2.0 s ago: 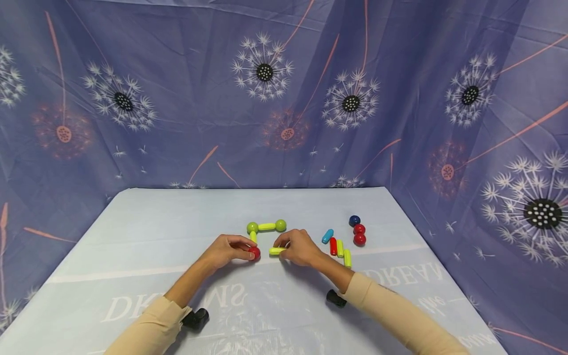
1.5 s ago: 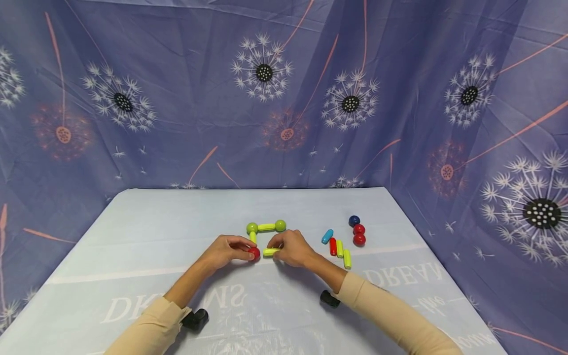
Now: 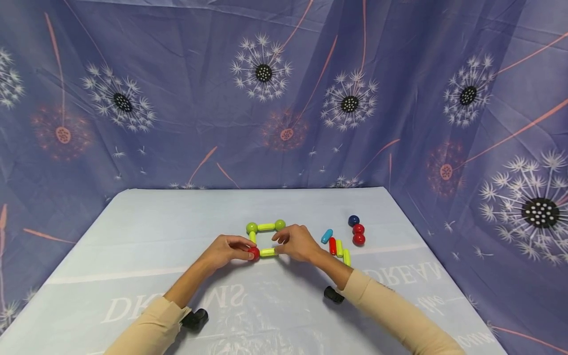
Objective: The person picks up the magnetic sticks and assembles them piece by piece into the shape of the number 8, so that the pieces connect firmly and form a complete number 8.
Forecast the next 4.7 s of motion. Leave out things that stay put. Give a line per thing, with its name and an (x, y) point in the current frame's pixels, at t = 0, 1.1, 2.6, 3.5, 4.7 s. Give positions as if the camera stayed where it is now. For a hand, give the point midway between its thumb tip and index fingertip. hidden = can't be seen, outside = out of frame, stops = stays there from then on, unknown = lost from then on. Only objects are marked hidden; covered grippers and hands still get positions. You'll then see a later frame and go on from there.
dark blue magnetic ball: (353, 221) hidden (354, 220) (351, 214) (305, 232)
right hand: (274, 248) (338, 204) (355, 219) (353, 212) (304, 233)

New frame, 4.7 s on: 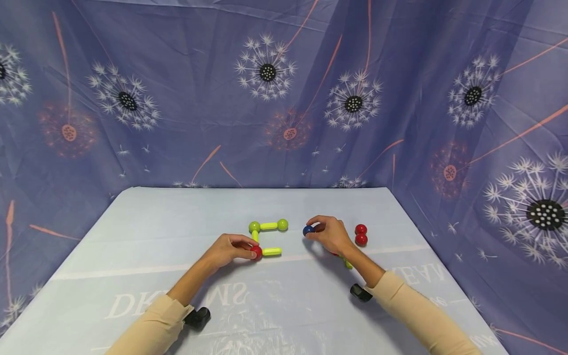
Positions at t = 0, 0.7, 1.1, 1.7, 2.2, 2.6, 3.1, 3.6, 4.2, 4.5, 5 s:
dark blue magnetic ball: (308, 232) (296, 246) (292, 248) (288, 250) stops
right hand: (307, 233) (294, 249) (289, 251) (286, 251) (284, 252) (284, 252) (291, 244) (313, 229) (327, 227) (329, 229) (328, 232)

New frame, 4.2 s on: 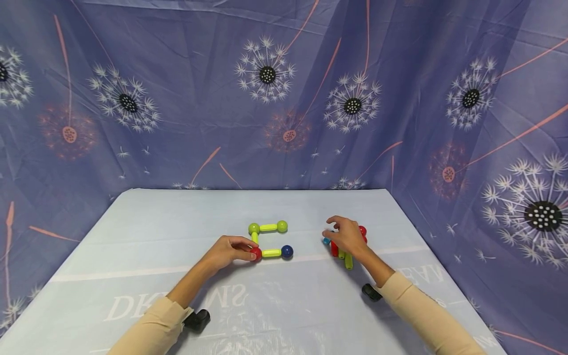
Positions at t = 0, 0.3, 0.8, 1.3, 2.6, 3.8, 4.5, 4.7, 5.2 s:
light blue magnetic stick: (327, 241) (328, 238) (329, 237) (327, 236) (319, 231) (301, 231) (290, 233) stops
right hand: (327, 228) (328, 231) (327, 233) (324, 234) (319, 229) (299, 227) (288, 230) stops

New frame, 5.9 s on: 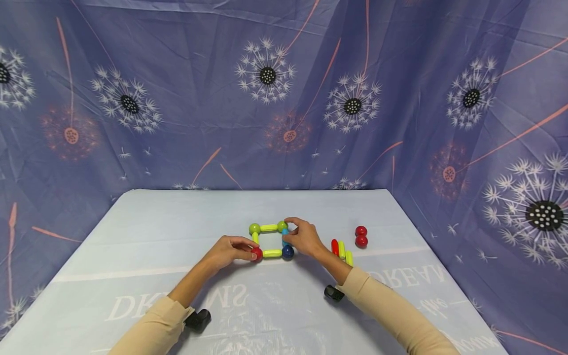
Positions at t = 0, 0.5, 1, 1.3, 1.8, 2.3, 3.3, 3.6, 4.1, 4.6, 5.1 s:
right hand: (283, 230) (283, 231) (283, 233) (283, 233) (283, 235) (284, 242) (283, 234) (283, 233) (289, 232) (313, 232) (329, 238)

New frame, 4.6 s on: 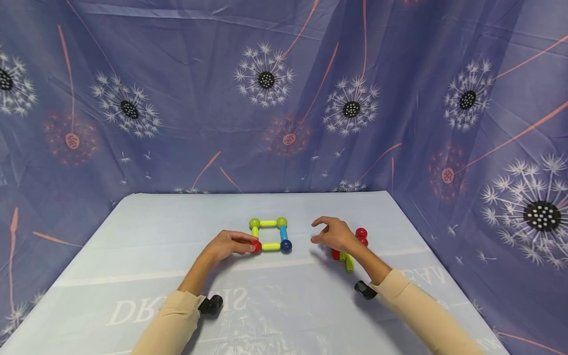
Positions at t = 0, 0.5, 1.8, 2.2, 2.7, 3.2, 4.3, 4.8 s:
red magnetic stick: (335, 253) (335, 253) (329, 249) (328, 248) (317, 245) (304, 247) (272, 258) (264, 262)
right hand: (313, 235) (329, 240) (327, 251) (326, 251) (316, 248) (304, 251) (270, 263) (262, 267)

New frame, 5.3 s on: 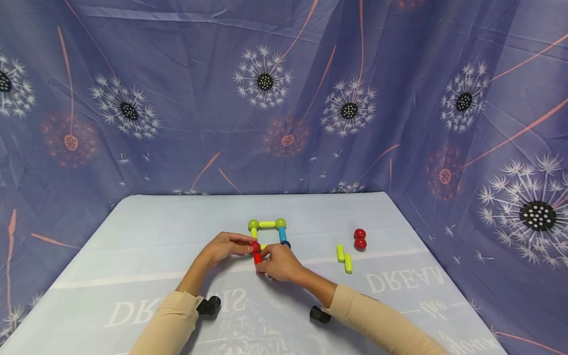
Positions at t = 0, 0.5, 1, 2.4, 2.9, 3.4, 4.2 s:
right hand: (257, 266) (255, 265) (254, 266) (266, 259) (286, 256) (317, 243) (355, 234)

